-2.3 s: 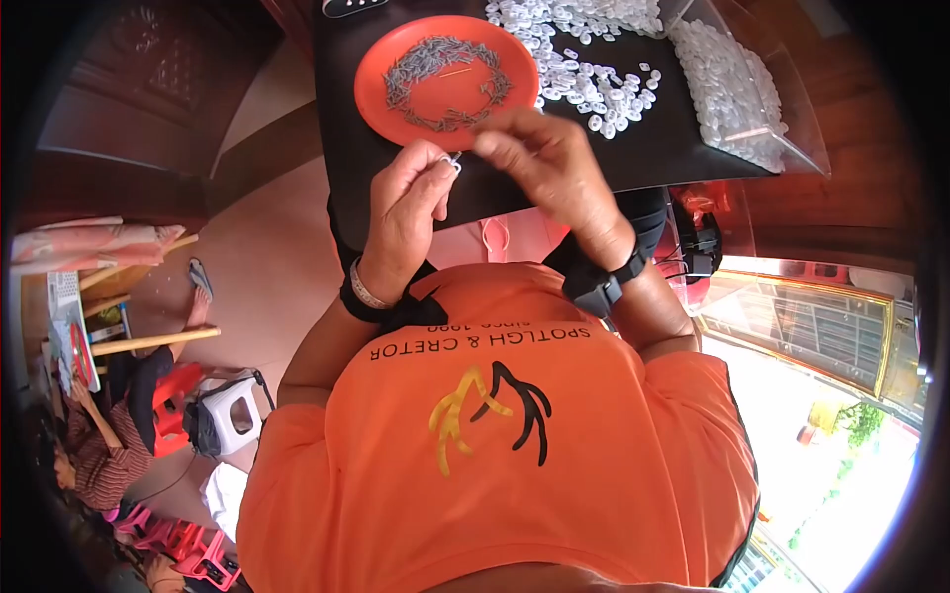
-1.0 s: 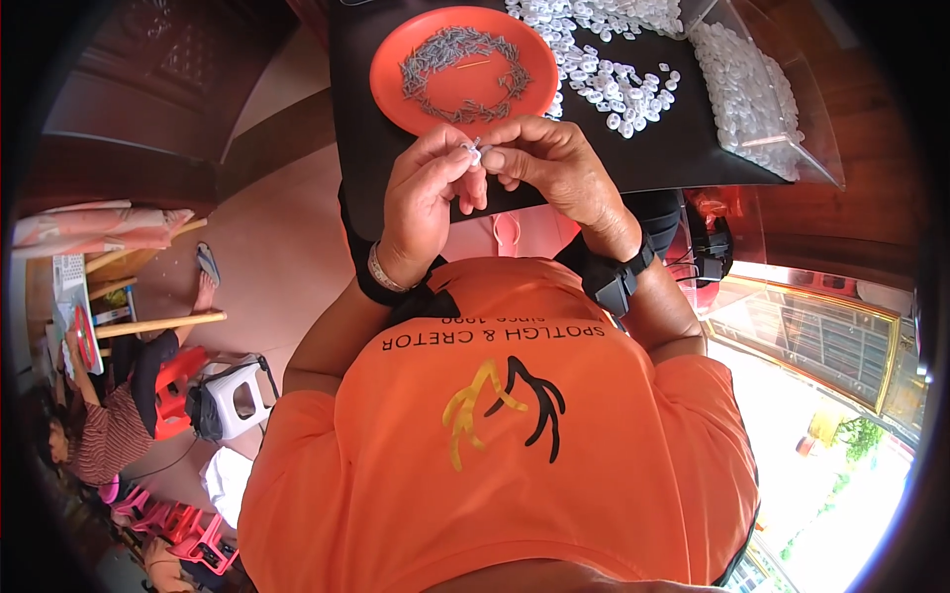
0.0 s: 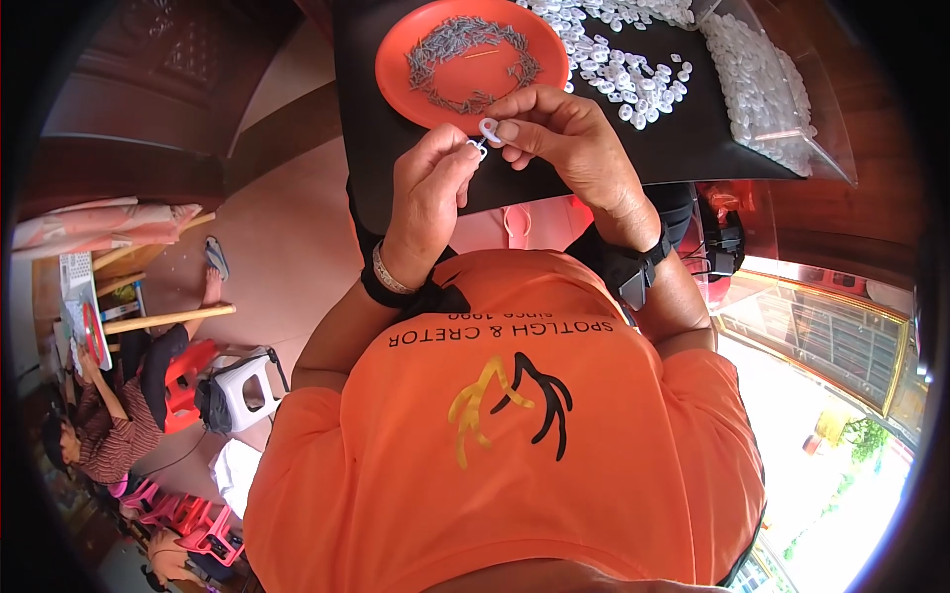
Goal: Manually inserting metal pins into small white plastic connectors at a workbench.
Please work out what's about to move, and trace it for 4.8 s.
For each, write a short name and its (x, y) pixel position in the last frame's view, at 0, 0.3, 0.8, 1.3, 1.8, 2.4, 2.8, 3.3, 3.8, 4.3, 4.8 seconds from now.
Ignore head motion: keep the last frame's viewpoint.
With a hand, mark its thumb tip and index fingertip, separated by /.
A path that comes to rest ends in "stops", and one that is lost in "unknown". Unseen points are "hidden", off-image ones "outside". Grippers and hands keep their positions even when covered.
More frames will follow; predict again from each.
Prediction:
small white plastic connector base: (477, 150) (480, 148) (484, 151) (488, 155) (475, 159) (479, 157) (476, 167) (493, 169) hidden hidden hidden
white plastic connector cover: (490, 132) (481, 136) (487, 139) (490, 149) (486, 150) (481, 151) hidden hidden hidden hidden hidden
left hand: (470, 146)/(467, 171) (471, 147)/(468, 171) (468, 139)/(479, 159) (464, 136)/(490, 151) (453, 146)/(478, 164) (459, 150)/(482, 161) (460, 153)/(478, 167) (476, 158)/(491, 173) (474, 159)/(485, 176) (471, 158)/(481, 180) (478, 153)/(488, 174)
right hand: (503, 126)/(491, 119) (495, 138)/(485, 125) (489, 167)/(489, 137) (487, 165)/(489, 145) (476, 166)/(473, 147) (477, 173)/(492, 155) (476, 176)/(482, 163) (486, 178)/(505, 163) (489, 176)/(502, 167) (662, 49)/(682, 44) (629, 83)/(625, 73)

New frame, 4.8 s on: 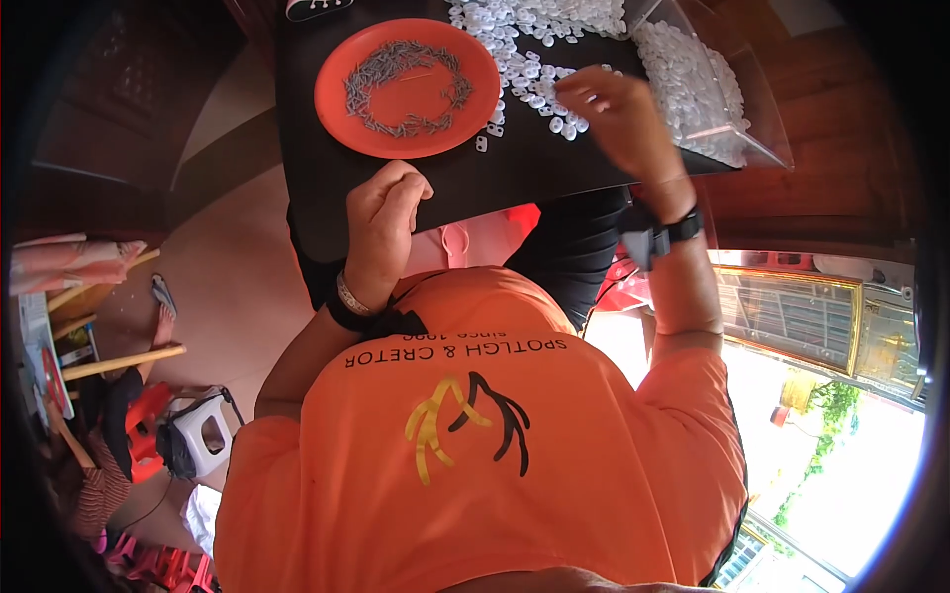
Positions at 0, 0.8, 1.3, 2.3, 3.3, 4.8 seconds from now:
small white plastic connector base: hidden (425, 172) (421, 182) (424, 182) (437, 188) (436, 201)
left hand: (417, 177)/(427, 197) (427, 178)/(440, 190) (418, 189)/(427, 204) (417, 186)/(425, 202) (427, 190)/(428, 207) (427, 199)/(421, 220)
right hand: (564, 99)/(560, 90) (437, 174)/(436, 173) (445, 184)/(441, 175) (431, 79)/(448, 91) (436, 169)/(447, 181) (555, 125)/(566, 118)

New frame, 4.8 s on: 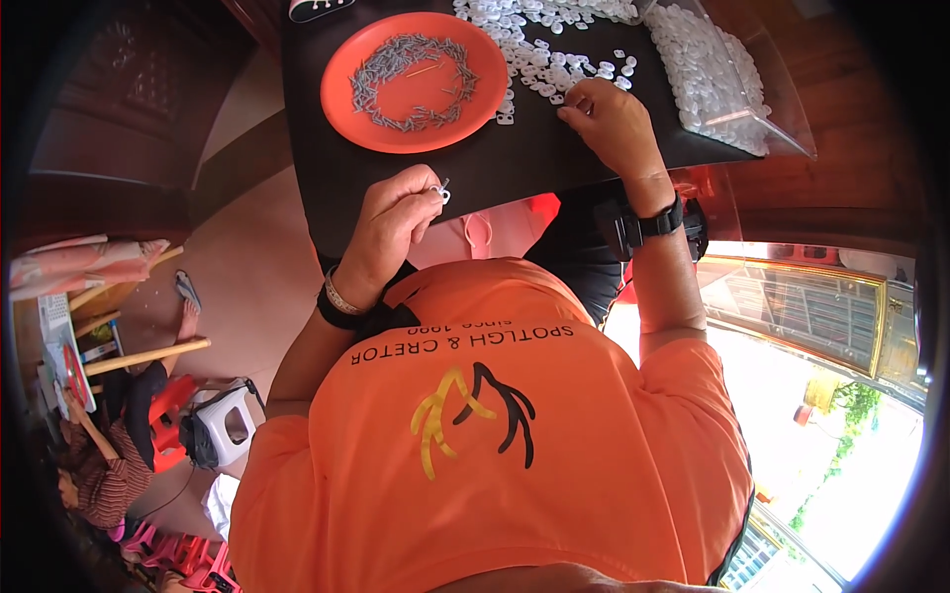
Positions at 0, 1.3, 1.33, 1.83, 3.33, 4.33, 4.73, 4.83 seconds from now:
small white plastic connector base: (442, 194) (433, 177) (432, 178) (434, 182) (430, 180) (432, 189) (426, 186) (424, 189)
white plastic connector cover: hidden (432, 161) (430, 161) (430, 165) (433, 156) (431, 173) (427, 176) (424, 179)
small metal pin: (445, 182) hidden hidden hidden (430, 170) hidden hidden hidden
left hand: (433, 192)/(428, 213) (425, 176)/(431, 197) (423, 176)/(429, 197) (422, 182)/(428, 199) (423, 181)/(422, 201) (423, 170)/(431, 200) (409, 171)/(423, 195) (403, 175)/(411, 205)
right hand: (565, 112)/(575, 104) (450, 152)/(442, 143) (448, 154)/(440, 146) (441, 164)/(424, 156) (448, 159)/(440, 145) (446, 179)/(436, 166) (417, 205)/(422, 169) (418, 204)/(423, 174)

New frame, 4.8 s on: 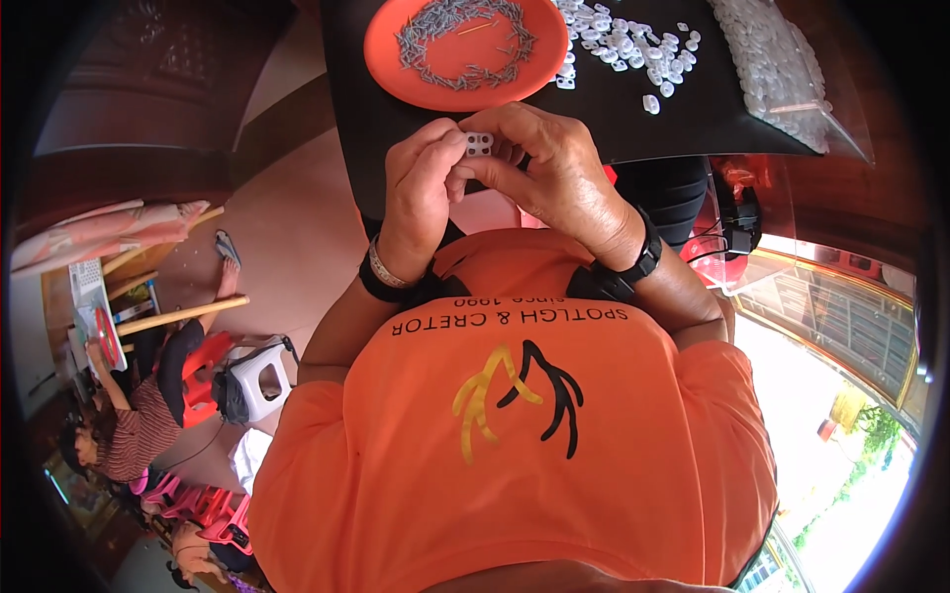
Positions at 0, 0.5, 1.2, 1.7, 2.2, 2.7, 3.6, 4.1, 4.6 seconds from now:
small white plastic connector base: hidden hidden hidden hidden hidden (497, 137) (465, 133) stops
left hand: (456, 134)/(463, 167) (462, 134)/(457, 170) (464, 139)/(473, 167) (473, 146)/(479, 172) (481, 145)/(490, 171) (479, 126)/(504, 149) (455, 131)/(466, 149) stops
right hand: (471, 165)/(477, 134) (479, 166)/(485, 146) (692, 27)/(699, 16) (700, 8)/(694, 2) (656, 12)/(658, 9) (513, 149)/(503, 130) (480, 54)/(481, 50) (481, 45)/(485, 41) (473, 47)/(481, 52)

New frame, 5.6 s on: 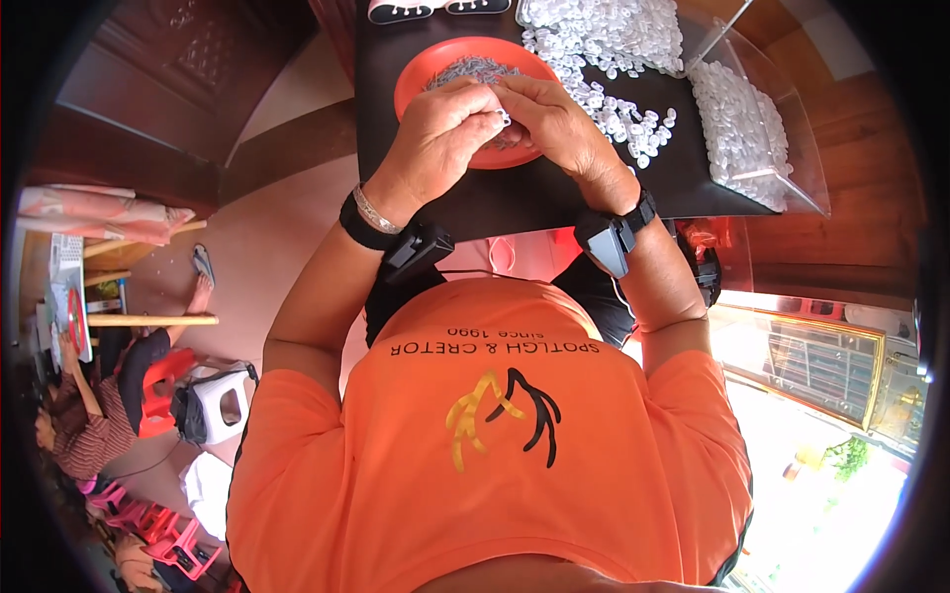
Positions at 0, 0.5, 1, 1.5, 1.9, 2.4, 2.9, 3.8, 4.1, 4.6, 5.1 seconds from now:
small white plastic connector base: (503, 117) (496, 96) (492, 108) (490, 93) (502, 90) (486, 87) (487, 60) (454, 69) (458, 146) (473, 184) (480, 194)
left hand: (499, 120)/(495, 121) (486, 93)/(494, 109) (489, 108)/(492, 118) (480, 87)/(485, 103) (489, 86)/(493, 102) (473, 78)/(476, 92) (475, 53)/(478, 67) (449, 66)/(451, 83) (444, 141)/(456, 156) (466, 181)/(471, 198) (477, 192)/(474, 212)
right hand: (495, 96)/(487, 116) (504, 86)/(500, 114) (490, 98)/(484, 117) (497, 107)/(495, 106) (509, 114)/(510, 104) (486, 102)/(490, 104) (490, 53)/(484, 84) (485, 159)/(485, 148) (490, 188)/(492, 179) (505, 174)/(503, 168) (499, 192)/(500, 186)

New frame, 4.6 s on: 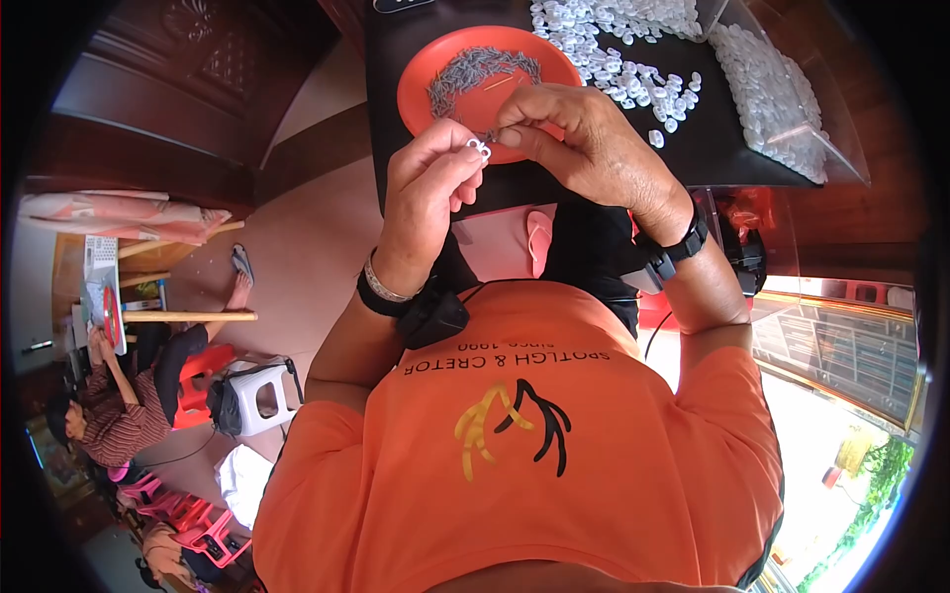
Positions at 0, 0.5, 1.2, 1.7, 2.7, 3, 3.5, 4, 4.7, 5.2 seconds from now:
small white plastic connector base: (479, 148) (487, 158) (487, 167) (484, 168) (492, 124) (491, 128) (482, 125) (467, 114) (444, 141) (437, 147)
white plastic connector cover: (656, 138) (656, 138) (656, 138) (654, 135) (492, 100) (483, 109) (495, 100) (479, 114) (460, 138) (462, 146)
small metal pin: (488, 136) (491, 147) (491, 157) (491, 163) hidden hidden (490, 118) hidden hidden (442, 134)
left hand: (471, 145)/(480, 163) (483, 155)/(483, 178) (478, 166)/(482, 184) (473, 165)/(477, 181) (482, 123)/(484, 133) (483, 126)/(488, 137) (470, 119)/(481, 130) (451, 113)/(473, 120) (431, 137)/(459, 144) (411, 142)/(442, 152)
right hand: (514, 135)/(511, 130) (507, 153)/(508, 147) (518, 164)/(519, 151) (653, 136)/(661, 127) (504, 98)/(490, 88) (493, 110)/(477, 103) (512, 96)/(499, 88) (487, 107)/(481, 105) (464, 160)/(451, 123) (466, 170)/(450, 137)

